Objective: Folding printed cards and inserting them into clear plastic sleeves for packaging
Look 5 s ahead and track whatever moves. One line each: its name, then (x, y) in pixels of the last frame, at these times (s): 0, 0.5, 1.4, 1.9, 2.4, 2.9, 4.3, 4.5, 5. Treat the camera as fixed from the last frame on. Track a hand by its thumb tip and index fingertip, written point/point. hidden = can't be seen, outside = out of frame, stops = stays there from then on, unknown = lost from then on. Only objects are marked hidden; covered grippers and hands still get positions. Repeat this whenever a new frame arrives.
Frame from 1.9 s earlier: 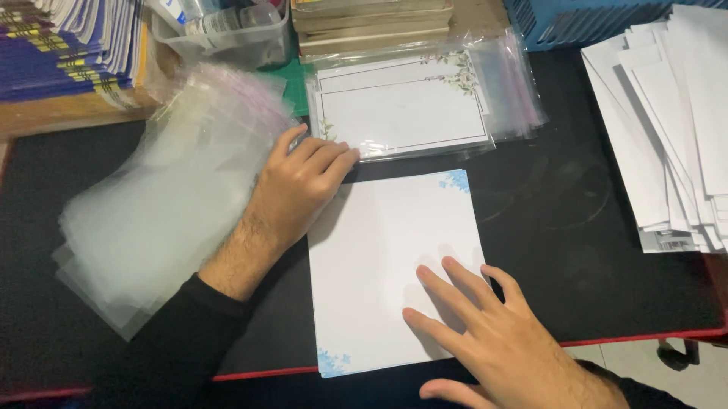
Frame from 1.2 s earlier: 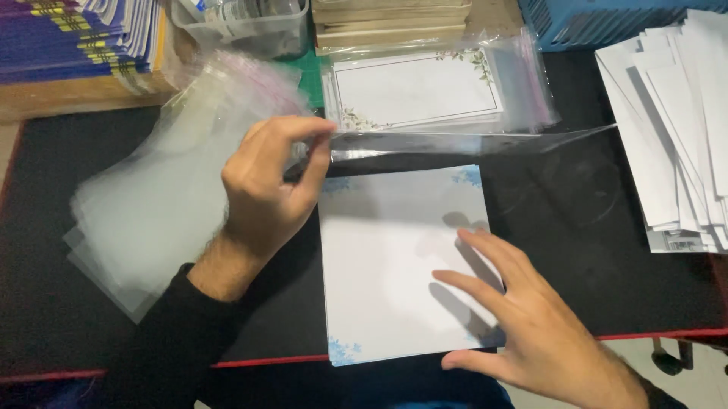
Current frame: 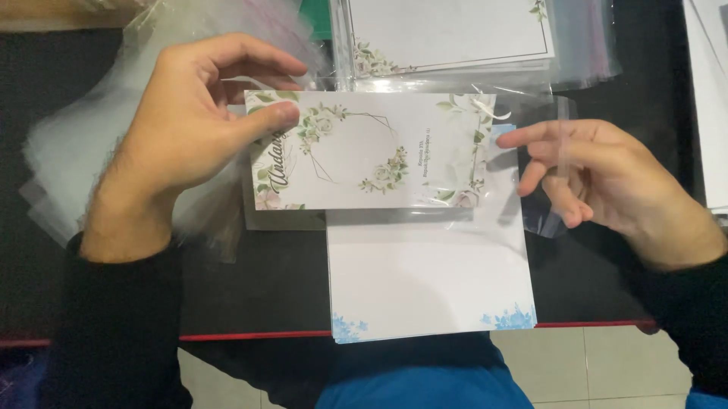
floral printed invitation card: (371, 150) (385, 166) hidden hidden (473, 127) (440, 207) (434, 252) (434, 253) (428, 243)
clear plastic sleeve: (404, 159) (410, 170) (227, 126) (238, 132) (168, 144) hidden hidden hidden hidden
left hand: (300, 113)/(298, 73) (314, 128)/(318, 91) (187, 98)/(189, 93) (214, 132)/(180, 141) (353, 176)/(316, 62) (361, 227)/(404, 123) (364, 196)/(374, 153) (365, 196)/(374, 147) (372, 187)/(371, 148)
right hand: (539, 153)/(501, 149) (497, 173)/(500, 175) unknown

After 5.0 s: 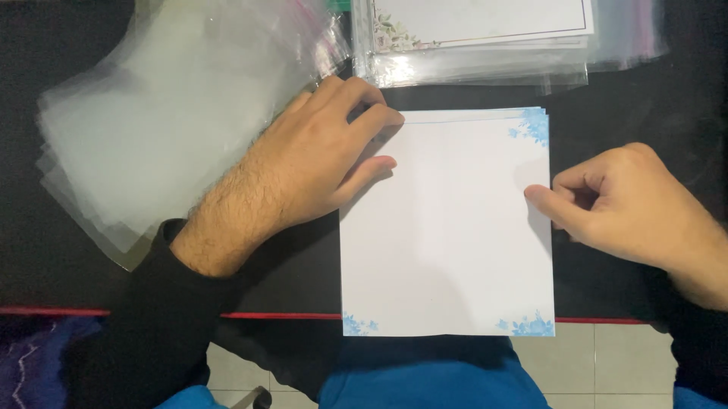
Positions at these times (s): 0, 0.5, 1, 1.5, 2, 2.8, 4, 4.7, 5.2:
left hand: (389, 165)/(390, 123) (386, 161)/(395, 116) (358, 248)/(403, 126) (337, 205)/(379, 155) (363, 200)/(384, 148) (387, 261)/(398, 143) (367, 334)/(419, 257) (366, 260)/(339, 168) (339, 231)/(320, 153)
right hand: (532, 194)/(580, 230) (491, 346)/(490, 219) (494, 343)/(496, 227) (499, 338)/(499, 217) (497, 341)/(486, 216) (493, 335)/(488, 218) (489, 334)/(489, 218) (596, 243)/(584, 151) (655, 208)/(578, 150)

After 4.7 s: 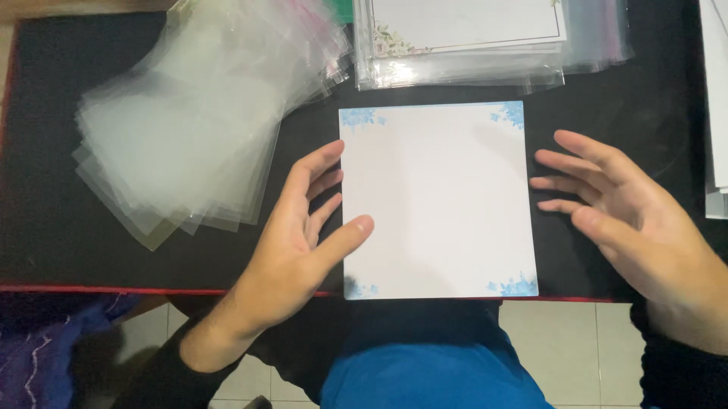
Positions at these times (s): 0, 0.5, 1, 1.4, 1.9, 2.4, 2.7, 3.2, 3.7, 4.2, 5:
left hand: (365, 224)/(342, 148) (342, 200)/(326, 140) (374, 208)/(336, 130) (481, 161)/(481, 97) (509, 148)/(507, 90) (477, 137)/(474, 80) (464, 127)/(456, 87) (468, 128)/(460, 86) (467, 126)/(458, 83) (468, 125)/(461, 84) (467, 136)/(459, 86)
right hand: (570, 215)/(558, 137) (617, 179)/(554, 138) (575, 223)/(561, 146) (503, 308)/(506, 265) (503, 304)/(514, 273) (501, 306)/(508, 269) (445, 302)/(454, 285) (435, 295)/(440, 290) (434, 295)/(443, 287) stops

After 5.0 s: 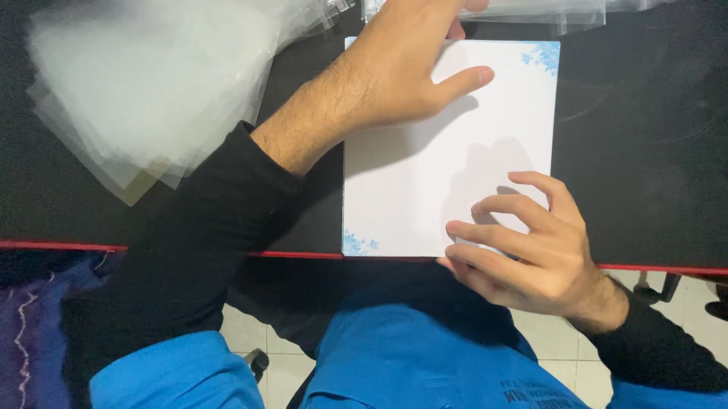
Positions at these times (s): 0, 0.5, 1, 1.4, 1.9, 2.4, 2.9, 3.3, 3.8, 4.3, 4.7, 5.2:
left hand: (486, 78)/(482, 14) (487, 75)/(484, 14) (487, 78)/(471, 18) (467, 101)/(478, 20) (462, 102)/(471, 38) (428, 126)/(447, 23) (345, 238)/(368, 191) (350, 240)/(371, 207) (483, 271)/(469, 150) (463, 218)/(445, 124) (460, 218)/(449, 135) (458, 232)/(453, 217)
right hand: (442, 253)/(455, 246) (511, 265)/(507, 237) (506, 254)/(510, 227) (512, 264)/(510, 230) (478, 281)/(485, 217) (466, 264)/(463, 222) (473, 269)/(464, 222) (490, 269)/(470, 220) (488, 268)/(472, 228) (473, 243)/(471, 201) (450, 192)/(434, 102) (441, 157)/(437, 70)

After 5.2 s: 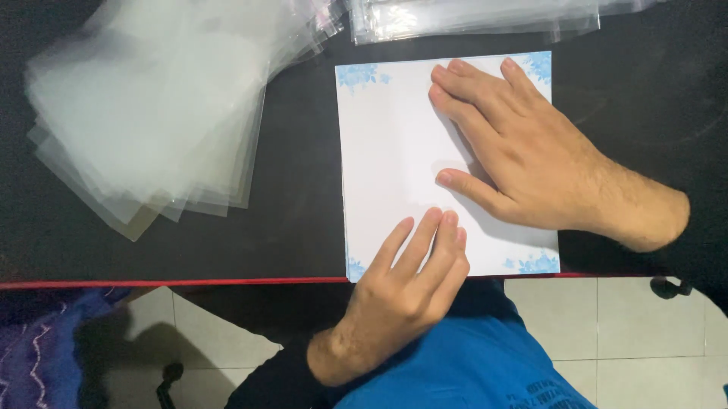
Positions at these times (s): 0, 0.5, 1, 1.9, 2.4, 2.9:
left hand: (464, 254)/(458, 240) (462, 261)/(451, 276) (460, 263)/(448, 283) (462, 268)/(458, 281) (441, 274)/(444, 201) (444, 227)/(417, 103)
right hand: (442, 180)/(432, 94) (436, 88)/(423, 16) (433, 82)/outside (441, 168)/(425, 84) (438, 198)/(435, 76) (432, 202)/(435, 80)

